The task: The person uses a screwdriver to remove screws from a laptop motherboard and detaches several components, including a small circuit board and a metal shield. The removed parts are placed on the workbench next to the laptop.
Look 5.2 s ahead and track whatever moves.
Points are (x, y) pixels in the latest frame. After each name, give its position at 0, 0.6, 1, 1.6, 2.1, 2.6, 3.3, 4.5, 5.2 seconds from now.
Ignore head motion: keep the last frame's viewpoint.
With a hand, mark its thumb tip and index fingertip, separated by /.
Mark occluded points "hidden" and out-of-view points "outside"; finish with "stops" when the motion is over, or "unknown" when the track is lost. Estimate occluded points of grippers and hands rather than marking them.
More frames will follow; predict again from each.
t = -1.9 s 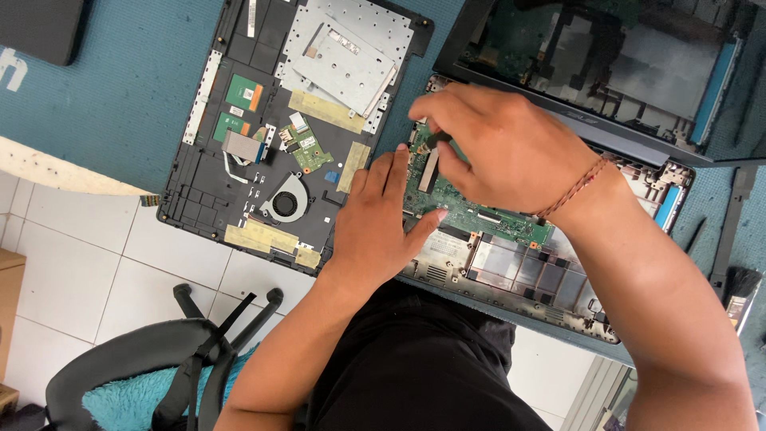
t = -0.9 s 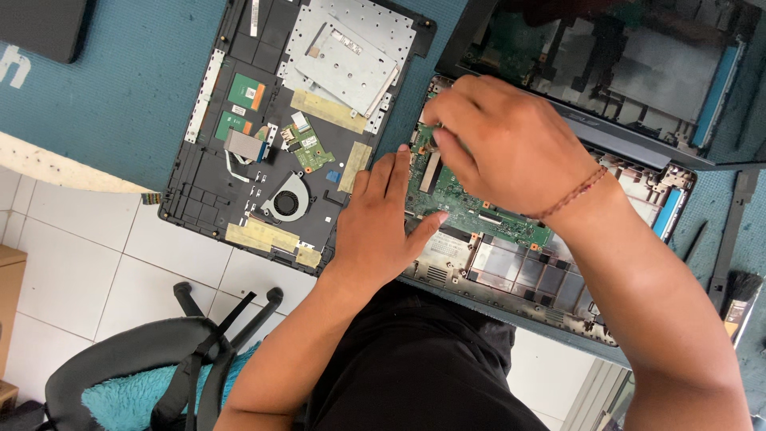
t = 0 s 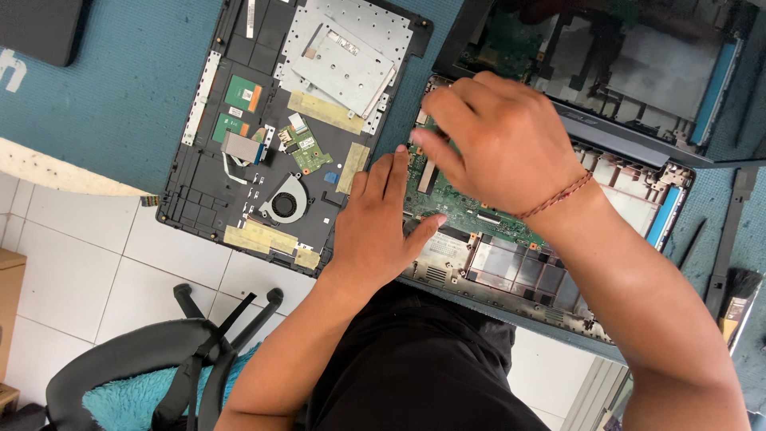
black and red screwdriver: (438, 129) (433, 138) (440, 122) (441, 131) (439, 128) (441, 124) hidden (539, 274) (531, 292)
left hand: (444, 215)/(401, 151) (443, 216)/(402, 150) (441, 214)/(402, 151) (443, 214)/(402, 149) (443, 214)/(403, 150) (442, 214)/(403, 150) (442, 217)/(401, 151) (478, 301)/(477, 285) (502, 295)/(503, 298)
right hand: (416, 131)/(437, 115) (438, 135)/(421, 122) (426, 122)/(444, 114) (425, 136)/(434, 117) (445, 123)/(441, 119) (425, 130)/(439, 110) (418, 131)/(440, 128) (553, 259)/(551, 261) (531, 277)/(537, 281)

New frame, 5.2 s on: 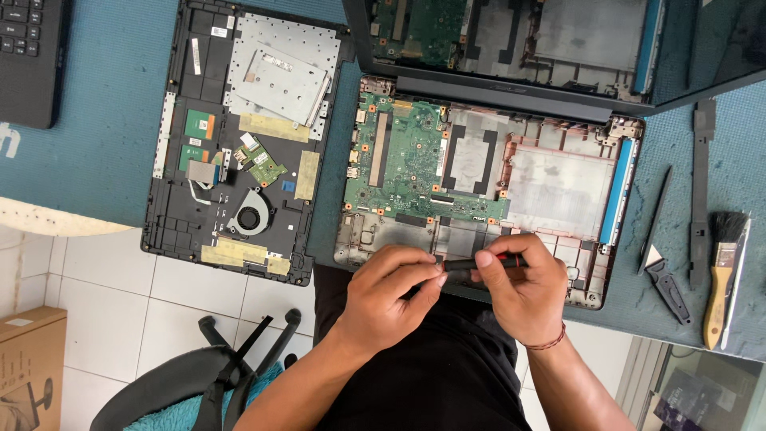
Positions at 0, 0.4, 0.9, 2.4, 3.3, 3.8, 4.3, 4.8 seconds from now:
black and red screwdriver: (476, 265) (469, 272) (450, 262) (464, 99) (448, 112) (447, 114) (446, 116) hidden
left hand: (441, 270)/(441, 273) (441, 276)/(438, 275) (435, 273)/(425, 256) (450, 174)/(432, 129) (458, 176)/(431, 126) stops
right hand: (482, 252)/(490, 254) (472, 273)/(475, 265) (448, 265)/(462, 254) (457, 93)/(467, 86) (461, 113)/(446, 100) (442, 109)/(457, 91) (465, 113)/(441, 106) (429, 105)/(452, 100)

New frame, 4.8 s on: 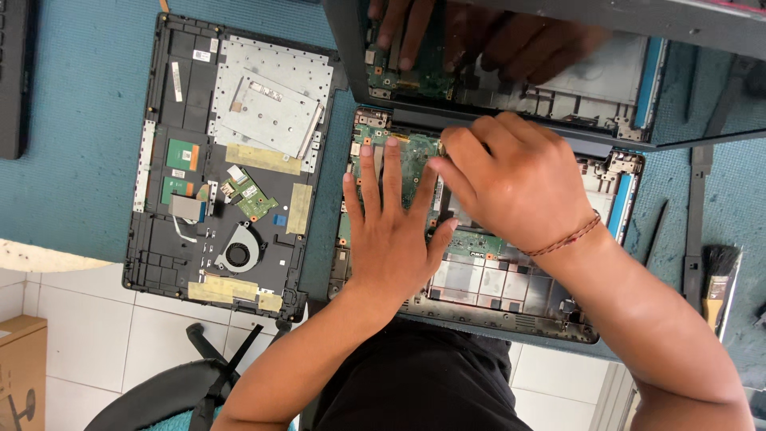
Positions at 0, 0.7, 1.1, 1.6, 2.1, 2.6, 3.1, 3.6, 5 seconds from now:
black and red screwdriver: hidden hidden hidden hidden (457, 160) (461, 149) (466, 148) (516, 229) (494, 256)
left hand: (457, 217)/(433, 161) (453, 217)/(433, 163) (451, 219)/(432, 164) (451, 217)/(432, 164) (453, 218)/(433, 164) (457, 219)/(433, 165) (426, 233)/(404, 196) (438, 263)/(441, 244) (455, 271)/(455, 253)
right hand: (433, 152)/(456, 148) (449, 139)/(470, 139) (457, 143)/(462, 146) (443, 156)/(465, 147) (473, 162)/(454, 146) (467, 149)/(463, 143) (458, 147)/(468, 140) (535, 207)/(546, 215) (514, 253)/(510, 247)

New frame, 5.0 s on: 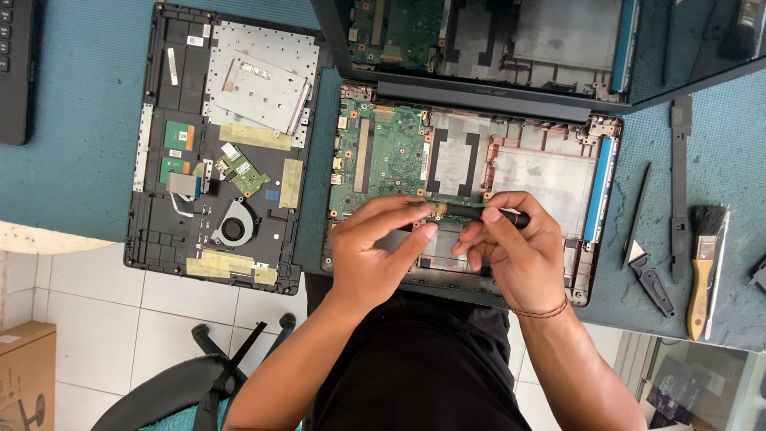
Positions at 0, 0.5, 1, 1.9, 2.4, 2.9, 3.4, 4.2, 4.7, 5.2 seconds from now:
black and red screwdriver: (472, 213) (467, 220) (511, 237) (556, 206) hidden hidden hidden hidden hidden hidden
left hand: (433, 225)/(431, 207) (418, 223)/(410, 204) (470, 223)/(467, 180) (523, 255)/(520, 219) (445, 196)/(434, 165) (429, 175)/(409, 137) (426, 162)/(413, 128) (422, 164)/(408, 127) stops
right hand: (493, 212)/(490, 208) (484, 222)/(485, 216) (498, 231)/(506, 220) (546, 211)/(566, 197) (471, 185)/(483, 157) (432, 140)/(432, 137) (427, 128)/(444, 133) (425, 133)/(445, 136) (433, 125)/(437, 132) (432, 122)/(434, 128)

